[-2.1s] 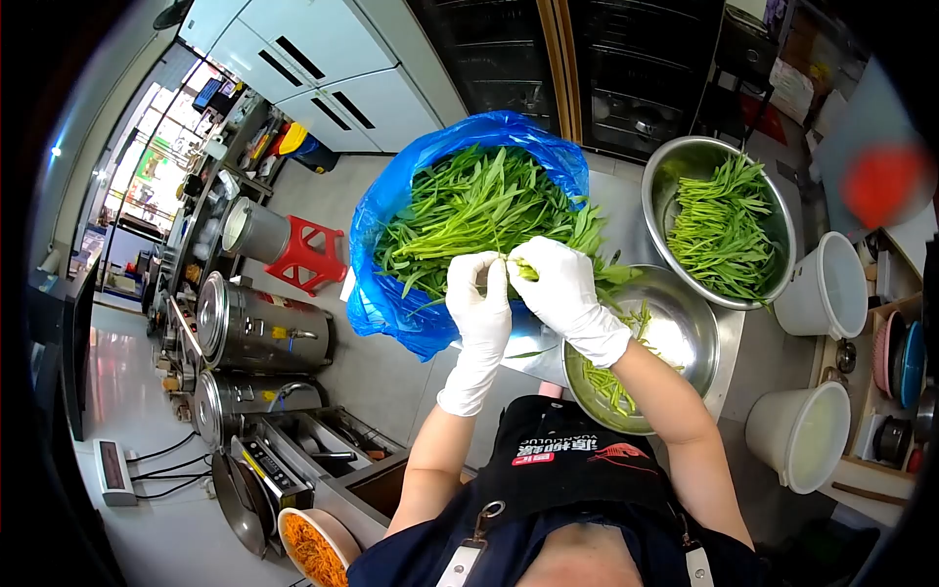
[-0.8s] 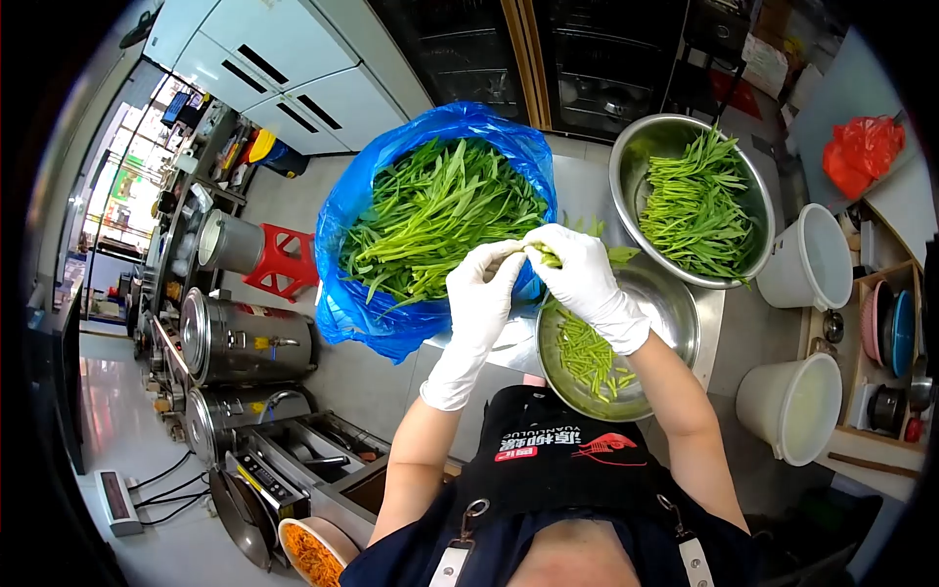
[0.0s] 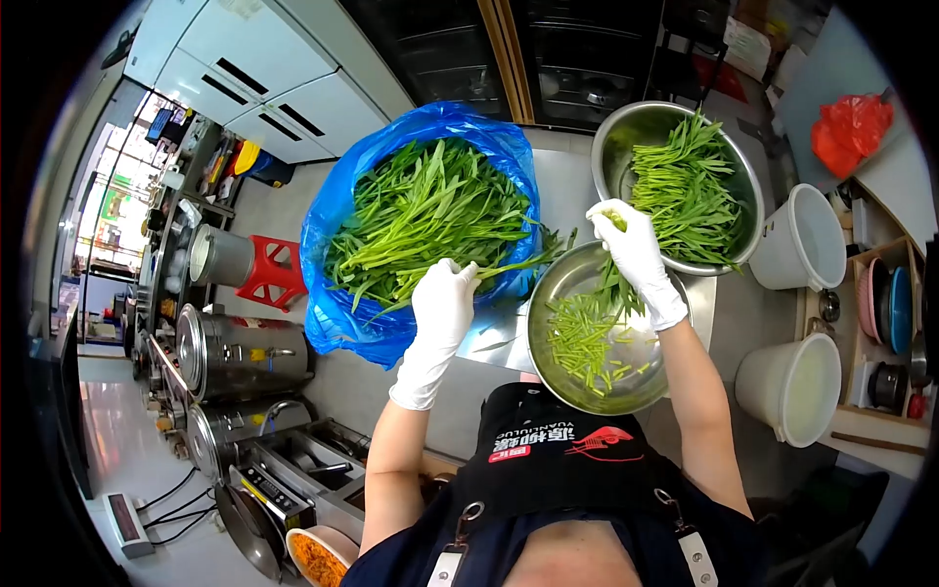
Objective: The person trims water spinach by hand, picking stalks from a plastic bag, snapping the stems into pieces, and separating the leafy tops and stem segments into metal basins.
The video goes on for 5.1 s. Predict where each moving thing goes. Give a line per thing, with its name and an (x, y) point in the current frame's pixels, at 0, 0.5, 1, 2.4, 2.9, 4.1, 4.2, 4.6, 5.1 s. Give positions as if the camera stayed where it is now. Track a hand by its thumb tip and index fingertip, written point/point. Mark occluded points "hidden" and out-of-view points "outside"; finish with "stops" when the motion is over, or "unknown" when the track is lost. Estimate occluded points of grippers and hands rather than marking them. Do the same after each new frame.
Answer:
bunch of water spinach leafy tops: (621, 271) (623, 278) (617, 263) (621, 281) (594, 274) (660, 318) (657, 320) (640, 314) (611, 264)
water spinach stalk: hidden hidden hidden hidden hidden hidden (429, 233) (440, 219) (514, 255)
left hand: (473, 282)/(474, 267) (453, 281)/(452, 271) (454, 297)/(461, 293) (469, 297)/(470, 291) (512, 300)/(517, 312) (383, 264)/(383, 263) (381, 266)/(378, 260) (382, 297)/(383, 288) (422, 320)/(422, 309)
right hand: (594, 219)/(590, 220) (587, 255)/(588, 248) (550, 262)/(550, 255) (621, 230)/(615, 228) (538, 314)/(523, 294) (690, 252)/(679, 255) (685, 250)/(673, 250) (623, 259)/(622, 260) (547, 253)/(536, 237)

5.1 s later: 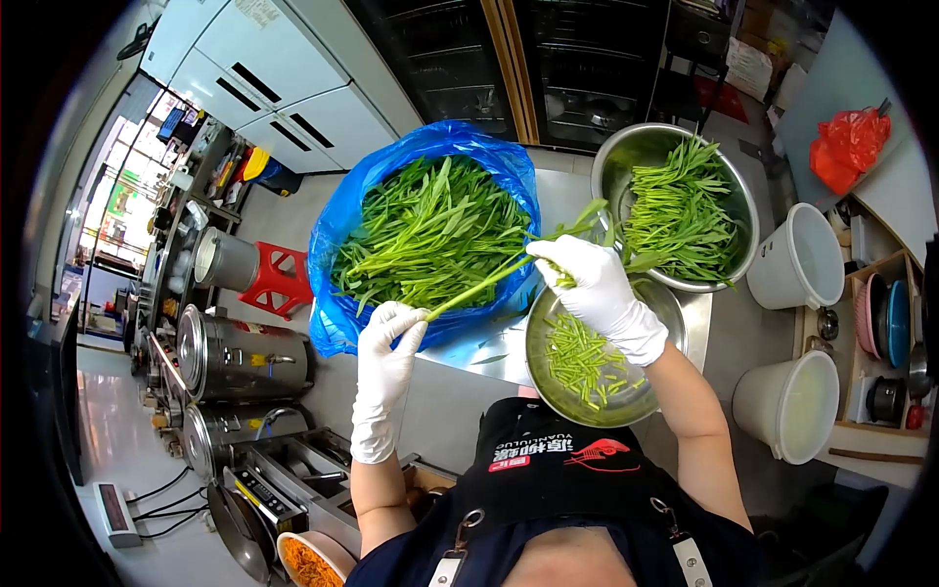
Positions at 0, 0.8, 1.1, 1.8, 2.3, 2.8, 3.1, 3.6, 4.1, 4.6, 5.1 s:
bunch of water spinach leafy tops: (605, 276) (585, 270) (592, 286) (661, 323) (639, 326) (626, 327) (611, 307) (597, 264) (588, 294) (582, 275) (633, 271)
water spinach stalk: (514, 267) (519, 292) (537, 304) hidden hidden hidden hidden hidden hidden hidden hidden
water spinach stalk: hidden hidden hidden hidden (430, 243) (435, 219) (487, 230) (504, 274) (491, 277) (520, 274) hidden
left hand: (425, 326)/(424, 316) (489, 318)/(493, 312) (514, 322)/(521, 314) (405, 273)/(401, 265) (367, 264)/(365, 259) (354, 271)/(351, 264) (378, 284)/(375, 271) (423, 304)/(423, 290) (448, 298)/(442, 290) (491, 286)/(495, 291) (549, 292)/(555, 295)
right hand: (545, 266)/(534, 250) (526, 304)/(518, 291) (533, 320)/(526, 302) (685, 273)/(678, 273) (652, 273)/(646, 274) (619, 277)/(612, 279) (579, 284)/(580, 275) (537, 289)/(525, 261) (587, 233)/(581, 232) (512, 305)/(500, 284) (653, 221)/(646, 217)

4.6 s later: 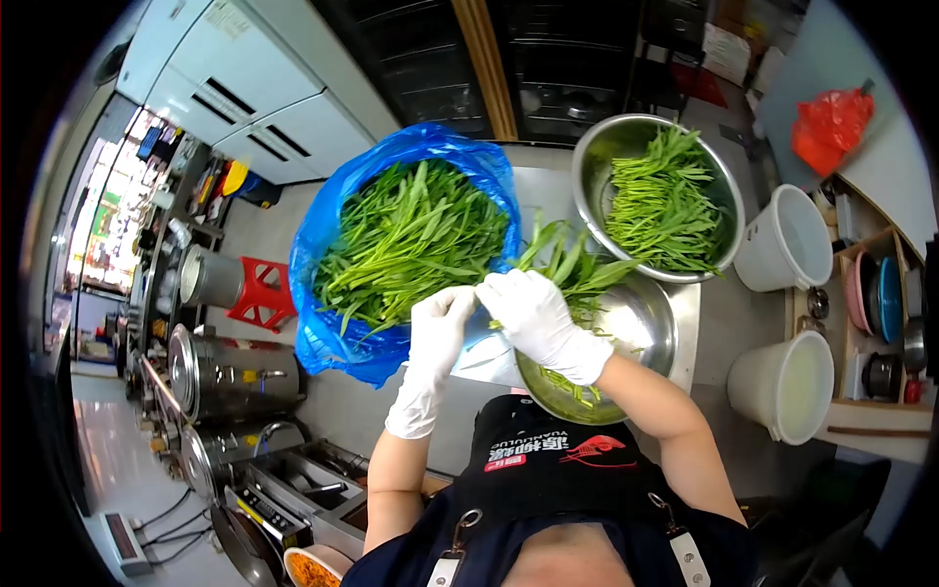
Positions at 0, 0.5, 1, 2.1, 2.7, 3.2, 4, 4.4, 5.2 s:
bunch of water spinach leafy tops: (565, 276) (618, 269) (717, 177) (645, 180) hidden hidden hidden hidden hidden
water spinach stalk: hidden hidden hidden hidden (402, 249) (484, 275) hidden hidden hidden
left hand: (473, 293)/(477, 298) (532, 297)/(538, 299) (572, 363)/(579, 337) (352, 273)/(353, 264) (363, 304)/(357, 296) (433, 318)/(438, 308) (362, 283)/(360, 285) (339, 269)/(338, 264) (435, 323)/(436, 318)
right hand: (496, 311)/(482, 290) (636, 217)/(629, 213) (740, 145)/(732, 143) (608, 227)/(609, 212) (488, 272)/(480, 251) (460, 312)/(434, 291) (615, 283)/(606, 273) (595, 293)/(584, 283) (454, 328)/(437, 305)

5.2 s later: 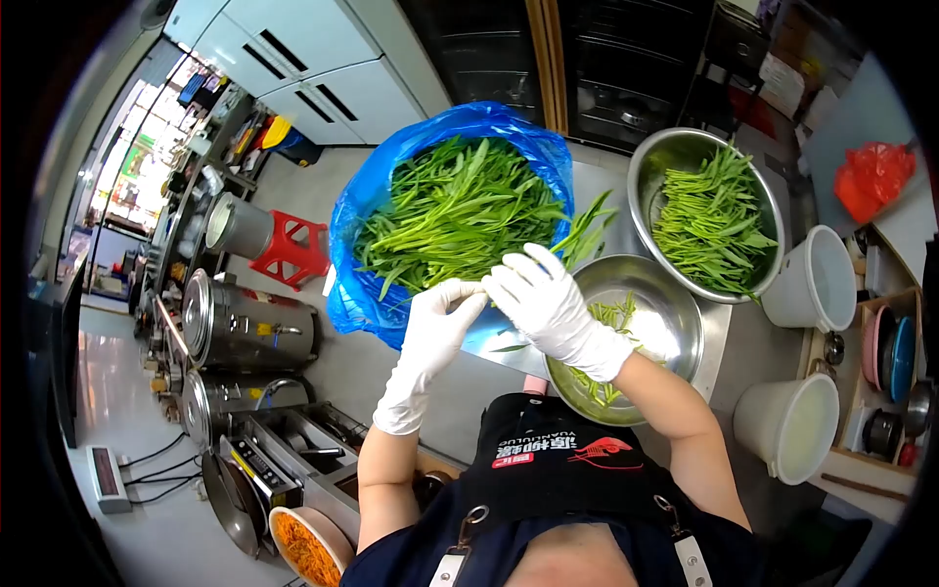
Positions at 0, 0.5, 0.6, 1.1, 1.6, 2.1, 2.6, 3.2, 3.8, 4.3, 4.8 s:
bunch of water spinach leafy tops: (572, 242) (617, 295) (636, 299) (648, 339) (637, 337) (600, 301) (539, 309) (588, 275) (592, 305) (641, 269) (621, 269)
water spinach stalk: hidden hidden hidden hidden hidden (445, 175) (543, 222) (532, 215) (543, 208) (541, 238) (543, 279)
left hand: (486, 298)/(486, 294) (560, 334)/(565, 332) (579, 355)/(579, 343) (411, 229)/(409, 224) (395, 238)/(393, 231) (388, 229)/(387, 225) (392, 266)/(401, 255) (486, 304)/(493, 306) (507, 300)/(512, 302) (478, 304)/(480, 290) (474, 312)/(484, 304)
right hand: (506, 306)/(493, 280) (638, 231)/(624, 230) (669, 228)/(658, 223) (678, 257)/(668, 258) (656, 273)/(638, 281) (573, 273)/(566, 271) (533, 229)/(522, 236) (566, 266)/(564, 258) (524, 298)/(525, 288) (630, 249)/(624, 242) (573, 277)/(556, 268)

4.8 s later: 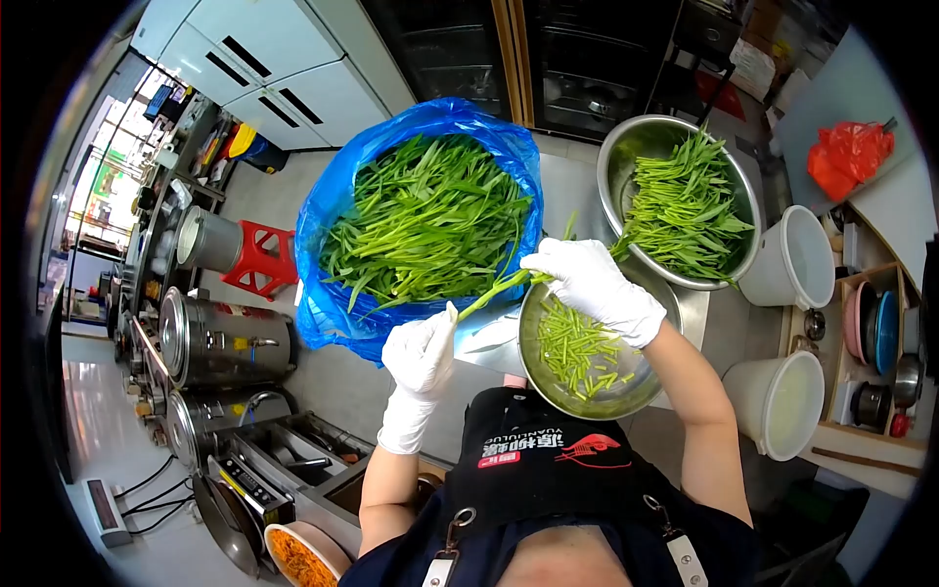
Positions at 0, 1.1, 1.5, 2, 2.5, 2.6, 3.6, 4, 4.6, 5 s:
bunch of water spinach leafy tops: (594, 264) (576, 319) (568, 320) (582, 319) (606, 350) (604, 355) (591, 341) (582, 324) (589, 340) (627, 277)
water spinach stalk: (514, 280) (536, 273) (539, 273) (533, 303) (549, 317) (546, 324) (555, 305) (559, 312) (573, 308) hidden
left hand: (444, 319)/(454, 311) (481, 315)/(493, 299) (489, 316)/(500, 302) (473, 298)/(485, 287) (478, 288)/(493, 278) (478, 289)/(495, 279) (494, 312)/(515, 299) (512, 296)/(530, 286) (524, 295)/(541, 283) (552, 310)/(565, 290)
right hand: (544, 275)/(527, 267) (565, 261)/(560, 264) (566, 258)/(568, 265) (563, 316)/(566, 307) (575, 327)/(582, 332) (571, 340)/(571, 341) (593, 291)/(595, 297) (564, 282)/(557, 296) (560, 290)/(557, 305) (664, 215)/(657, 217)

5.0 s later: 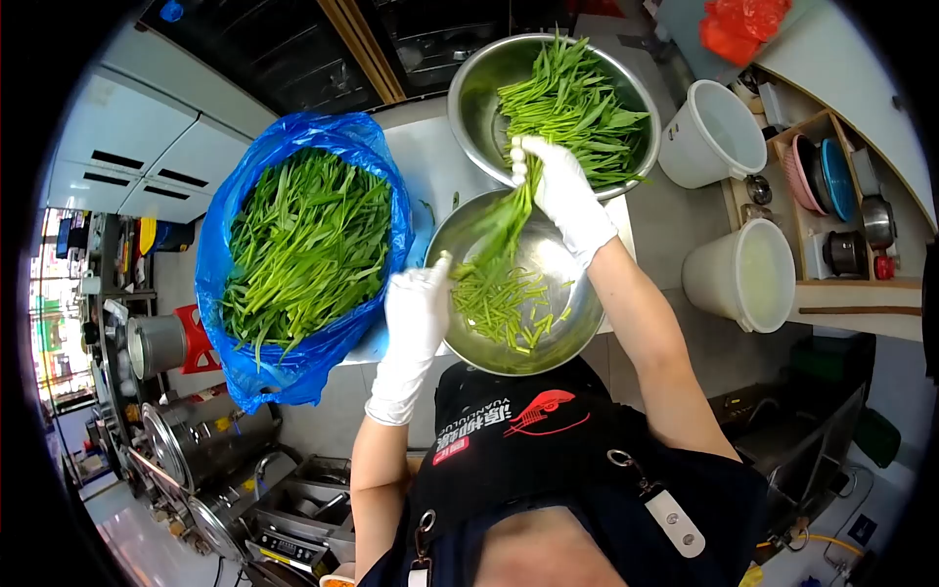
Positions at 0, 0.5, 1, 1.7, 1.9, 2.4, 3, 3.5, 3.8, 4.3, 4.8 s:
bunch of water spinach leafy tops: (508, 220) (464, 147) (445, 165) (490, 232) (482, 238) (489, 242) (412, 258) (401, 262) (416, 223) (480, 276) (517, 252)
water spinach stalk: hidden hidden hidden hidden hidden (267, 228) (277, 195) (329, 188) (359, 222) hidden hidden
left hand: (442, 286)/(446, 260) (543, 286)/(545, 264) (453, 304)/(447, 306) (243, 314)/(242, 311) (247, 276)/(245, 274) (230, 280)/(226, 272) (276, 291)/(276, 286) (340, 285)/(339, 274) (356, 291)/(355, 272) (440, 297)/(448, 281) (282, 313)/(270, 318)
right hand: (524, 139)/(517, 144) (514, 78)/(503, 79) (484, 89)/(475, 92) (469, 180)/(461, 188) (456, 213)/(458, 210) (463, 222)/(463, 227) (380, 261)/(376, 250) (349, 273)/(345, 264) (379, 262)/(364, 255) (466, 221)/(463, 221) (518, 192)/(514, 199)

